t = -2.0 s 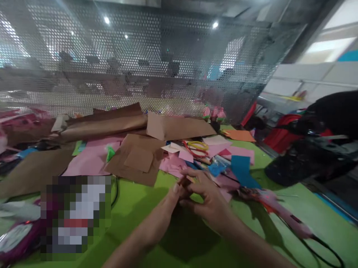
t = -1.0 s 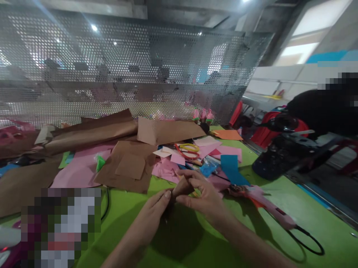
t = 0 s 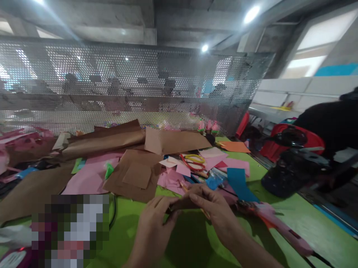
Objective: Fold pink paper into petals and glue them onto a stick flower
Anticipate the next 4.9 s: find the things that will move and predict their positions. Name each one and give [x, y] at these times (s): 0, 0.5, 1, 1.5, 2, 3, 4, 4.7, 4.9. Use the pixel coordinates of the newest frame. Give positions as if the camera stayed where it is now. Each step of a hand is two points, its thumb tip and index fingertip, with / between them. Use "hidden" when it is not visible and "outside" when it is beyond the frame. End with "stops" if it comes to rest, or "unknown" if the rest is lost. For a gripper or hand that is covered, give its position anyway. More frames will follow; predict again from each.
left hand: [172, 210]/[179, 203] [173, 209]/[179, 203] [173, 211]/[181, 206] [173, 208]/[180, 203] [173, 208]/[180, 203] [179, 203]/[187, 210] [179, 202]/[182, 199] [180, 203]/[184, 201] [175, 200]/[180, 203]
right hand: [190, 194]/[189, 198] [185, 206]/[182, 200] [187, 206]/[185, 202] [187, 203]/[184, 201] [186, 206]/[183, 201] [182, 212]/[184, 208] [184, 206]/[182, 207] [182, 209]/[182, 208] [187, 204]/[186, 191]

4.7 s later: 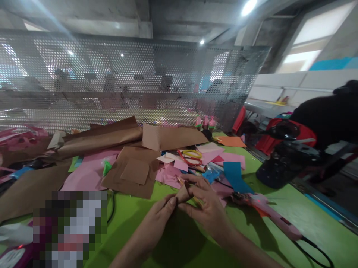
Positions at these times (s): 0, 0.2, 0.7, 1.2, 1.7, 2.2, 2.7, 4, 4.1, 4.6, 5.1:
brown paper cone: [182, 194] [177, 193] [177, 188] [176, 193] [177, 195] [180, 195] [181, 193] [174, 184] [175, 187] [180, 190] [183, 192]
left hand: [178, 196]/[182, 194] [173, 193]/[178, 196] [176, 199]/[171, 181] [173, 205]/[173, 183] [179, 205]/[178, 184] [177, 204]/[182, 189] [177, 197]/[179, 186] [169, 187]/[173, 181] [173, 190]/[175, 181] [177, 195]/[180, 184] [178, 196]/[180, 187]
right hand: [179, 202]/[180, 201] [184, 197]/[183, 185] [187, 192]/[189, 193] [183, 199]/[182, 193] [183, 199]/[184, 200] [183, 198]/[182, 199] [191, 201]/[185, 202] [187, 193]/[184, 182] [184, 195]/[182, 188] [186, 189]/[185, 193] [180, 195]/[183, 201]

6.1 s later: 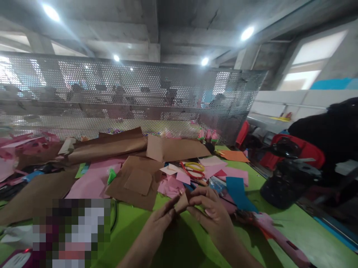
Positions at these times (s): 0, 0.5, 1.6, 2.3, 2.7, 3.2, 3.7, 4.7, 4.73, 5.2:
brown paper cone: [181, 203] hidden [160, 191] [161, 198] [159, 195] [159, 197] [163, 198] [166, 202] [165, 202] [164, 199]
red-handled scissors: [190, 173] [190, 173] [190, 173] [188, 170] [193, 174] [191, 185] [193, 198] [191, 205] [191, 205] [202, 183]
right hand: [189, 205]/[188, 208] [192, 203]/[187, 198] [219, 176]/[215, 169] [190, 169]/[191, 164] [194, 171]/[193, 165] [190, 192]/[186, 174] [190, 214]/[184, 190] [189, 223]/[178, 196] [189, 223]/[178, 196] [199, 186]/[197, 177]

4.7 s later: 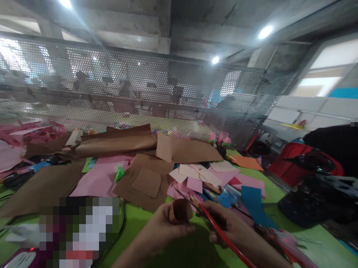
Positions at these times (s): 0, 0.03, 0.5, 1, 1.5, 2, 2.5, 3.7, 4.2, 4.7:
brown paper cone: [181, 212] [180, 212] [177, 207] [182, 217] [192, 227] [192, 227] [192, 224] [145, 187] [145, 192] [138, 197]
red-handled scissors: [211, 221] [212, 221] [220, 194] [225, 186] [230, 180] stops
medium brown paper sheet: [143, 182] [143, 182] [143, 182] [143, 182] [144, 182] [143, 176] [133, 148] [133, 151] stops
small brown paper square: [147, 182] [147, 182] [147, 182] [147, 182] [147, 182] [142, 176] [127, 154] [122, 159] stops
left hand: [197, 231]/[186, 221] [197, 231]/[186, 221] [186, 221]/[181, 208] [178, 234]/[180, 218] [188, 229]/[188, 220] [189, 235]/[190, 220] [184, 243]/[186, 219] [143, 195]/[142, 179] [146, 195]/[145, 180] [168, 208]/[175, 195]
right hand: [206, 239]/[192, 205] [206, 238]/[192, 206] [214, 196]/[211, 185] [201, 175]/[195, 166] [146, 183]/[145, 152] [141, 160]/[142, 156] [127, 137]/[127, 132] [171, 167]/[165, 160] [190, 171]/[189, 167] [198, 180]/[197, 173]

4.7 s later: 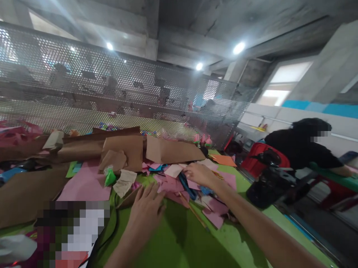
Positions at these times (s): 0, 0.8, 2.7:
large brown sheet with folded end: [174, 151] [174, 151] [121, 142]
left hand: [160, 204]/[166, 192] [163, 220]/[169, 201] unknown
right hand: [185, 177]/[184, 171] [185, 184]/[184, 177] [152, 145]/[151, 136]

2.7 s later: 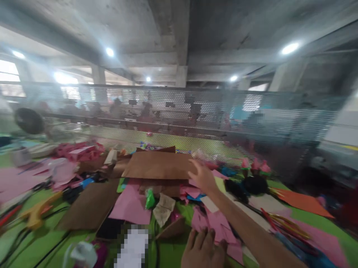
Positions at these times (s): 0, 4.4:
large brown sheet with folded end: [159, 166] [141, 156]
long curled brown paper: [120, 168] [131, 166]
large pink paper sheet: [132, 205] [143, 193]
right hand: [189, 171]/[187, 161] [160, 194]/[158, 189]

